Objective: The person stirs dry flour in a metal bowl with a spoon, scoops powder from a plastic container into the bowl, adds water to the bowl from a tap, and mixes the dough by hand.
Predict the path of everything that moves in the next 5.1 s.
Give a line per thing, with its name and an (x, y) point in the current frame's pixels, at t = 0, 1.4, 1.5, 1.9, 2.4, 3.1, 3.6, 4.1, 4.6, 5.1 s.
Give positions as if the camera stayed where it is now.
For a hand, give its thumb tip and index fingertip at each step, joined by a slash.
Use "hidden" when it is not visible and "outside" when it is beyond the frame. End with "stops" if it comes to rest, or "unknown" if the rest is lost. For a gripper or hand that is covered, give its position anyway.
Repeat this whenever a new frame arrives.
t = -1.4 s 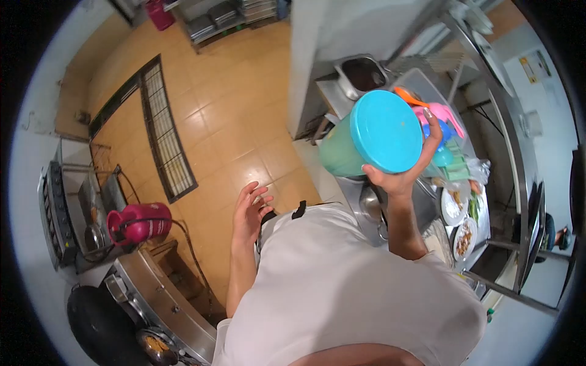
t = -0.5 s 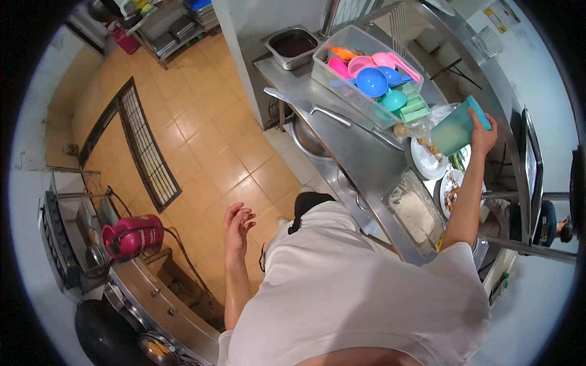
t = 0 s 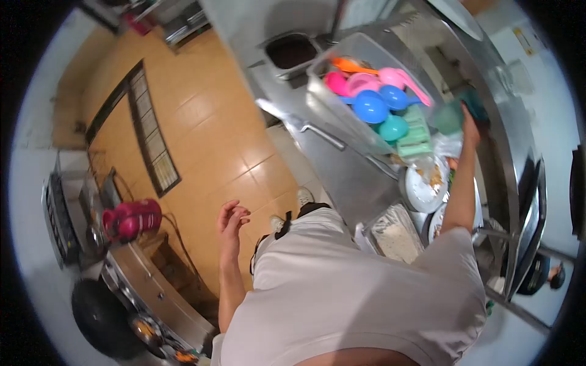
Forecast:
translucent teal plastic container: (452, 115) (300, 107) (300, 107) hidden hidden hidden hidden hidden hidden hidden
round blue container lid: (475, 107) (300, 88) (300, 88) hidden hidden hidden hidden hidden hidden hidden
left hand: (237, 211)/(238, 202) (133, 176)/(139, 164) (116, 170)/(112, 162) (91, 87)/(89, 85) (118, 28)/(117, 30) outside outside outside stops
right hand: (459, 99)/(472, 103) (140, 145)/(137, 157) (116, 144)/(114, 161) (89, 76)/(92, 87) (124, 16)/(123, 14) outside outside outside outside outside

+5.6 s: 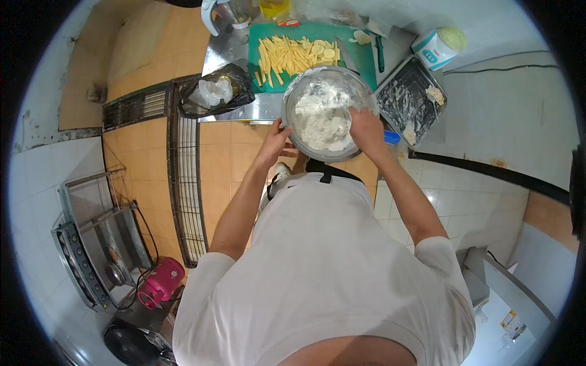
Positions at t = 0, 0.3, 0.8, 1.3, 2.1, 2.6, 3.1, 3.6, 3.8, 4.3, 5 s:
metal stirring spoon: (346, 111) (348, 115) (341, 141) (350, 109) (352, 132) (332, 146) (322, 119) (307, 125) (315, 142) (332, 144) (339, 125)
right hand: (356, 121)/(354, 113) (361, 127)/(359, 120) (354, 138)/(356, 136) (356, 130)/(359, 129) (362, 131)/(364, 130) (337, 146)/(338, 151) (332, 123)/(335, 123) (312, 134)/(312, 131) (321, 148)/(322, 145) (340, 145)/(340, 143) (350, 132)/(349, 132)

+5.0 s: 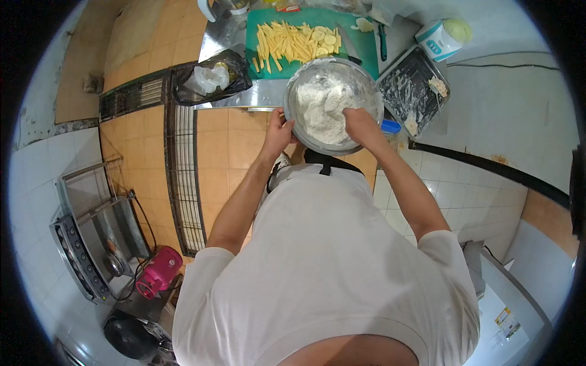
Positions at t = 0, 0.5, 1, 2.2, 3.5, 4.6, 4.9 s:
metal mixing bowl of flour: (333, 106) (334, 106) (333, 108) (337, 91) stops
metal stirring spoon: (340, 112) (337, 103) (341, 95) (359, 108) (351, 163) hidden hidden
left hand: (293, 119)/(289, 111) (295, 120)/(290, 111) (295, 125)/(289, 115) (306, 117)/(296, 107) (256, 184)/(261, 177) (230, 325)/(233, 321) (223, 334)/(224, 332)
right hand: (351, 119)/(350, 119) (348, 112)/(348, 112) (349, 104)/(346, 103) (367, 112)/(363, 106) (364, 224)/(322, 200) (248, 353)/(251, 351) (242, 362)/(240, 359)

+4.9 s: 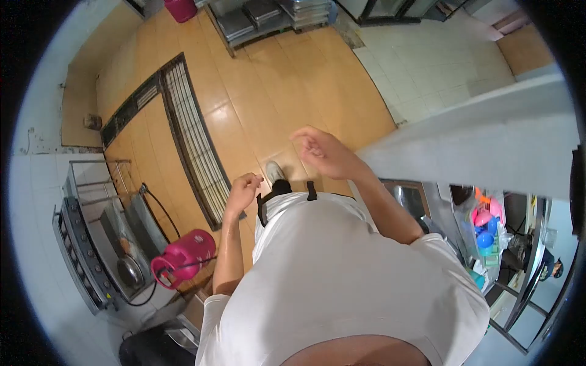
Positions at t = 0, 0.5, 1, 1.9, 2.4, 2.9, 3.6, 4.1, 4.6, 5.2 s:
translucent teal plastic container: (475, 278) (475, 278) (461, 286) (446, 325) (383, 325) (304, 244) (271, 29) outside outside outside
round blue container lid: (482, 283) (482, 283) (475, 282) (464, 337) outside (373, 291) outside outside outside outside
long metal scooping spoon: hidden hidden hidden hidden hidden hidden (270, 34) outside outside outside
left hand: (260, 183)/(260, 180) (345, 270)/(348, 262) (362, 320)/(362, 313) (431, 322)/(440, 308) (371, 337)/(385, 317) (280, 253)/(303, 224) (248, 19)/(265, 14) outside outside outside
right hand: (303, 157)/(295, 143) (389, 291)/(389, 280) (470, 286)/(487, 276) (457, 340)/(470, 330) (422, 365)/outside (384, 275)/(348, 292) outside outside outside outside

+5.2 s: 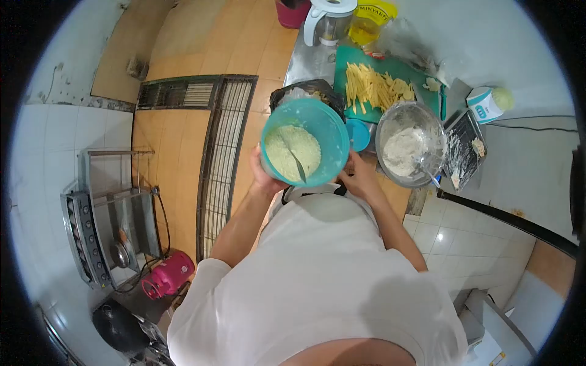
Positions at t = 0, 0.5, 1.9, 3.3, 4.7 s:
translucent teal plastic container: (302, 146) (355, 153) (397, 176) (379, 158) (347, 142)
long metal scooping spoon: (296, 160) (404, 175) (471, 185) (440, 172) (428, 151)
left hand: (255, 136)/(292, 128) (307, 141)/(333, 112) (347, 169)/(370, 129) (335, 161)/(352, 139) (307, 157)/(333, 137)
right hand: (341, 168)/(353, 145) (419, 190)/(426, 182) (493, 195)/(497, 196) (466, 168)/(461, 170) (445, 158)/(444, 160)

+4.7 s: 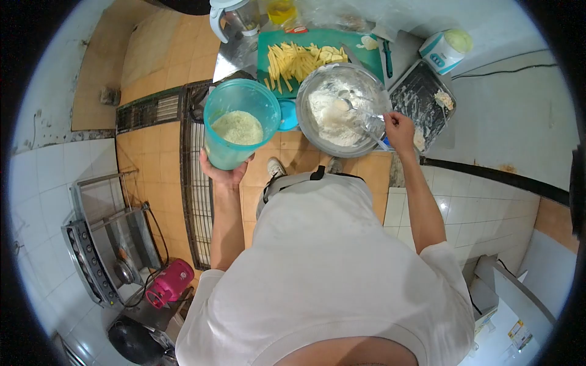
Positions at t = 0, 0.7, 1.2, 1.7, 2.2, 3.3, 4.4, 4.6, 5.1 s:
translucent teal plastic container: (239, 125) (236, 124) (233, 126) (254, 127) (270, 134) (255, 126) (226, 128) (229, 125) (239, 125)
long metal scooping spoon: (363, 112) (377, 124) (375, 116) (388, 96) (296, 136) (387, 102) (381, 110) (381, 120) (380, 128)
left hand: (196, 150)/(228, 124) (197, 149)/(220, 125) (196, 151)/(219, 126) (203, 150)/(232, 127) (213, 148)/(241, 117) (209, 148)/(234, 123) (192, 156)/(215, 129) (195, 152)/(217, 126) (198, 151)/(229, 126)
right hand: (385, 115)/(386, 118) (401, 129)/(402, 130) (398, 121)/(399, 124) (422, 108)/(423, 106) (337, 133)/(343, 129) (425, 105)/(421, 112) (406, 112)/(407, 115) (407, 122)/(408, 125) (407, 131)/(409, 132)

